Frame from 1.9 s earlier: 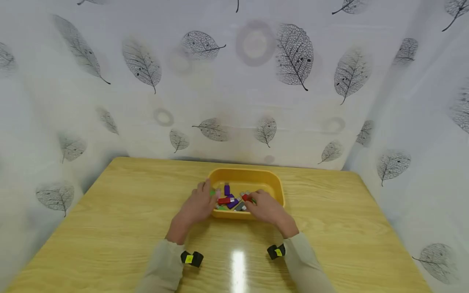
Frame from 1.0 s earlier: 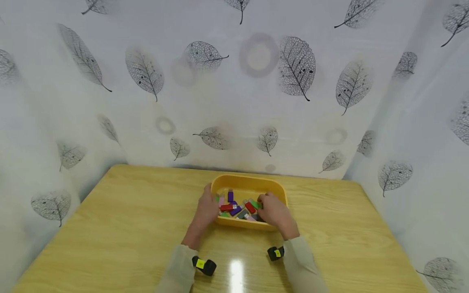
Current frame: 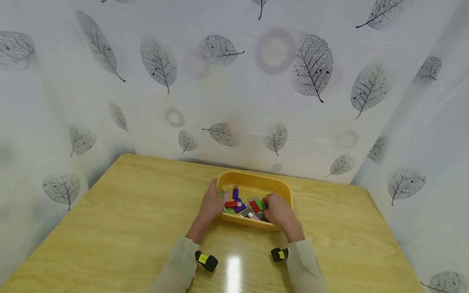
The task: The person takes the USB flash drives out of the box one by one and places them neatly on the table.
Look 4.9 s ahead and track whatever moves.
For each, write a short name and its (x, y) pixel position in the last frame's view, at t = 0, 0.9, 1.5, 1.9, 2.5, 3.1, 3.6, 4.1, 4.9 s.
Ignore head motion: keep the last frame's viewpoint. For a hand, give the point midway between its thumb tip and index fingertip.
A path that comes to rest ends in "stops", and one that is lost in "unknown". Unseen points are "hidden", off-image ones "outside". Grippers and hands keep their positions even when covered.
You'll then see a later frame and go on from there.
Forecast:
shiny purple USB flash drive: hidden (267, 205) (267, 205) (267, 205) (267, 206) (266, 206) (265, 205) (262, 201) (263, 222)
right hand: (264, 209) (265, 207) (265, 210) (263, 207) (264, 208) (262, 206) (261, 207) (258, 203) (258, 227)

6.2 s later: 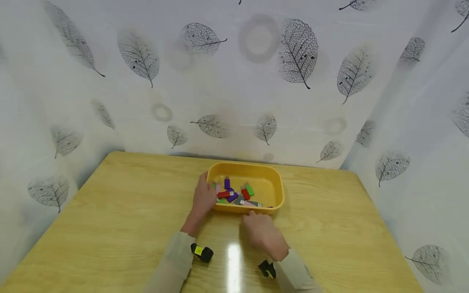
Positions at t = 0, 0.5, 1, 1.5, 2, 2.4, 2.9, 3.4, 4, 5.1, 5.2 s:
right hand: (247, 233) (240, 220) (241, 207) (244, 200) (245, 199) (245, 194) (244, 190) (243, 197) (241, 194) (245, 195) (246, 195)

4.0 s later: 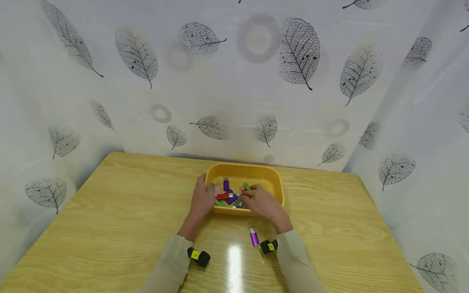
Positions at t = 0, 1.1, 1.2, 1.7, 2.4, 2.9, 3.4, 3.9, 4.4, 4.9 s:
green USB flash drive: (247, 188) (252, 194) (252, 194) (253, 194) (254, 191) (251, 192) (252, 191) (250, 193) (247, 217) (253, 228)
right hand: (241, 197) (245, 198) (245, 198) (247, 199) (247, 191) (249, 192) (248, 195) (245, 196) (245, 220) (253, 233)

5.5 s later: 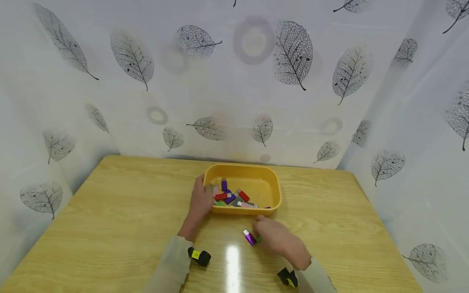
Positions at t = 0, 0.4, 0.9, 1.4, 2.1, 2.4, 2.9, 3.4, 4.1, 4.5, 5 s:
right hand: (259, 242) (261, 242) (260, 238) (259, 239) (258, 240) (257, 241) (257, 240) (256, 231) (257, 202) (248, 195) (247, 196)

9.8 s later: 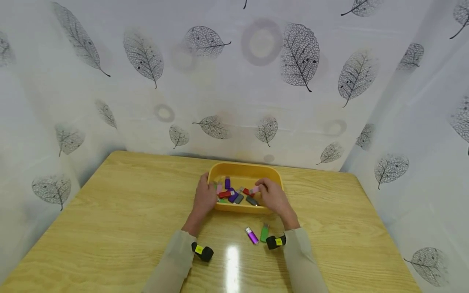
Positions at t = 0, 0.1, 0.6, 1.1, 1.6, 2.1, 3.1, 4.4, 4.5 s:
pink USB flash drive: (254, 190) (255, 189) (250, 190) (243, 210) (227, 232) (216, 237) hidden (219, 231) (220, 231)
right hand: (258, 185) (259, 185) (253, 185) (242, 202) (225, 223) (213, 232) (211, 231) (218, 237) (218, 237)

